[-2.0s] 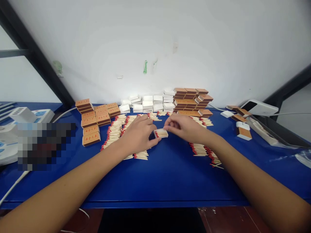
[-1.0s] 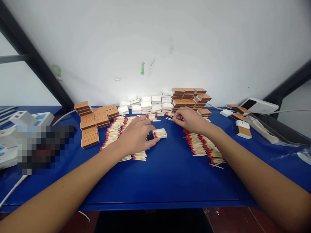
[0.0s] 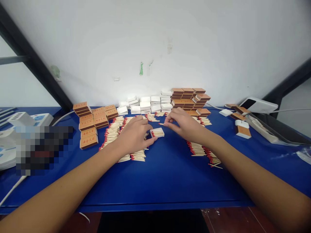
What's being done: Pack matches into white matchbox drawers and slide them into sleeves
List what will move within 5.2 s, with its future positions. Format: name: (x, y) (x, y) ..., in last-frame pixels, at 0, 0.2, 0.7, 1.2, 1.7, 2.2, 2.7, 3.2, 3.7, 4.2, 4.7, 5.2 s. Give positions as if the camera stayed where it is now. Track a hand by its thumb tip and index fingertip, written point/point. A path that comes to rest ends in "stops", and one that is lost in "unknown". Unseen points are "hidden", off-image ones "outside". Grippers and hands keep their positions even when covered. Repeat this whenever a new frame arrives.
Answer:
red-tipped match: (163, 124) (160, 132) hidden hidden hidden hidden hidden hidden hidden hidden hidden hidden
red-tipped match: hidden hidden (157, 120) (159, 124) (157, 132) (158, 133) (158, 132) hidden hidden hidden hidden hidden
red-tipped match: hidden hidden hidden hidden hidden hidden hidden (169, 118) (168, 117) (167, 119) (158, 132) hidden
right hand: (164, 122)/(167, 126) (159, 129)/(162, 133) (159, 123)/(156, 123) (160, 122)/(161, 125) (158, 129)/(160, 133) (159, 129)/(161, 132) (160, 129)/(162, 130) (170, 118)/(171, 117) (170, 117)/(169, 118) (168, 118)/(169, 121) (161, 127)/(161, 130) (171, 116)/(170, 118)

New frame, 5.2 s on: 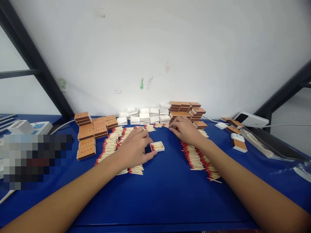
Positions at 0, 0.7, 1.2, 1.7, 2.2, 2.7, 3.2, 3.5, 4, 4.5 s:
red-tipped match: (167, 127) (165, 130) (158, 145) hidden hidden hidden hidden hidden hidden hidden
red-tipped match: hidden hidden hidden (154, 129) (155, 136) (156, 138) (157, 142) (157, 144) hidden hidden
right hand: (170, 128)/(169, 129) (167, 130)/(170, 133) (159, 141)/(161, 145) (160, 133)/(153, 131) (156, 134)/(158, 137) (157, 135)/(158, 139) (159, 140)/(162, 143) (159, 143)/(160, 145) (158, 143)/(160, 146) (159, 135)/(161, 138)

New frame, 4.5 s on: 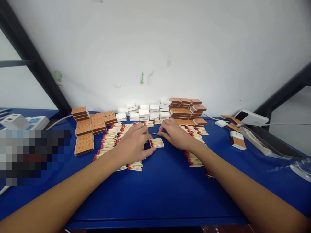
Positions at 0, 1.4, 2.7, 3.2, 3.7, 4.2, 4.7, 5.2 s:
red-tipped match: hidden hidden (151, 126) (153, 131) (156, 136) hidden hidden hidden
red-tipped match: hidden hidden hidden hidden hidden hidden (152, 125) (157, 130)
right hand: (159, 132)/(161, 135) (161, 128)/(161, 128) (155, 131)/(148, 128) (155, 131)/(154, 132) (158, 133)/(159, 137) (161, 127)/(160, 128) (155, 130)/(152, 130) (157, 129)/(159, 132)

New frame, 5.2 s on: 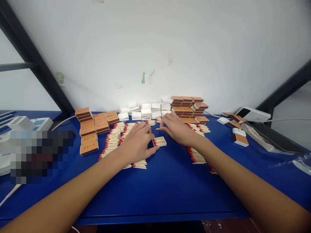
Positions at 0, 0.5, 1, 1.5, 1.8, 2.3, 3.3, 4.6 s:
white matchbox drawer: (159, 142) (160, 141) (159, 142) (160, 142) (160, 142) (160, 142) (152, 126) (153, 129)
orange matchbox sleeve: (201, 106) (201, 106) (201, 106) (201, 106) (201, 106) (201, 106) (167, 133) (164, 128)
red-tipped match: (159, 129) (159, 139) (159, 140) (159, 140) (160, 141) hidden hidden hidden
left hand: (158, 147)/(154, 141) (158, 146)/(153, 141) (158, 147)/(154, 141) (158, 147)/(154, 141) (158, 146)/(153, 143) (158, 146)/(155, 142) (151, 131)/(146, 126) (152, 135)/(150, 129)
right hand: (159, 127)/(162, 131) (160, 138)/(162, 141) (161, 138)/(161, 140) (160, 137)/(161, 139) (159, 139)/(161, 140) (175, 120)/(177, 122) (164, 135)/(166, 127) (164, 132)/(162, 125)

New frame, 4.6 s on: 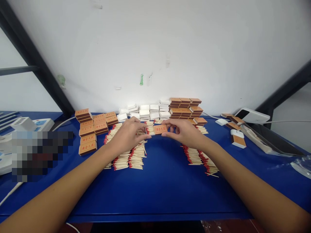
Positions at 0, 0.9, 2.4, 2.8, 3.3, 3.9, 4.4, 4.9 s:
orange matchbox sleeve: (160, 129) (145, 122) hidden (84, 113) stops
white matchbox drawer: hidden hidden hidden hidden hidden (137, 111) (160, 140) (161, 149)
left hand: (149, 136)/(148, 131) (141, 127)/(141, 123) unknown
right hand: (161, 134)/(160, 127) (160, 129)/(156, 121) (164, 127)/(164, 128) (164, 126)/(164, 128) (164, 127)/(165, 129) (169, 121)/(170, 125) (170, 122)/(171, 124) (168, 123)/(169, 123)

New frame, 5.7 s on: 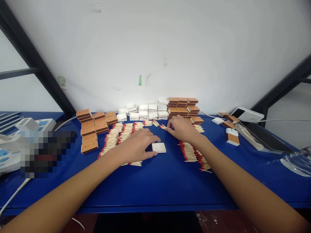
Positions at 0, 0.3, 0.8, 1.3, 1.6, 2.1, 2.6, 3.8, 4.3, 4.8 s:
small bunch of red-tipped matches: (164, 127) (163, 133) (161, 138) (160, 138) (156, 145) (156, 145) hidden hidden hidden hidden
red-tipped match: hidden hidden hidden hidden (158, 139) (158, 139) (158, 139) (159, 139) (159, 140) (157, 147)
left hand: (155, 153)/(160, 144) (154, 157)/(159, 145) (156, 158)/(155, 147) (155, 154)/(152, 148) (155, 154)/(152, 147) (155, 154)/(152, 147) (155, 154)/(153, 147) (155, 156)/(153, 150) (155, 156)/(153, 149) (155, 152)/(152, 146)
right hand: (165, 129)/(169, 131) (165, 133)/(169, 135) (165, 137)/(168, 138) (161, 139)/(166, 140) (160, 147)/(163, 147) (161, 146)/(161, 148) (162, 140)/(163, 141) (163, 140)/(164, 142) (163, 139)/(164, 142) (158, 144)/(161, 147)

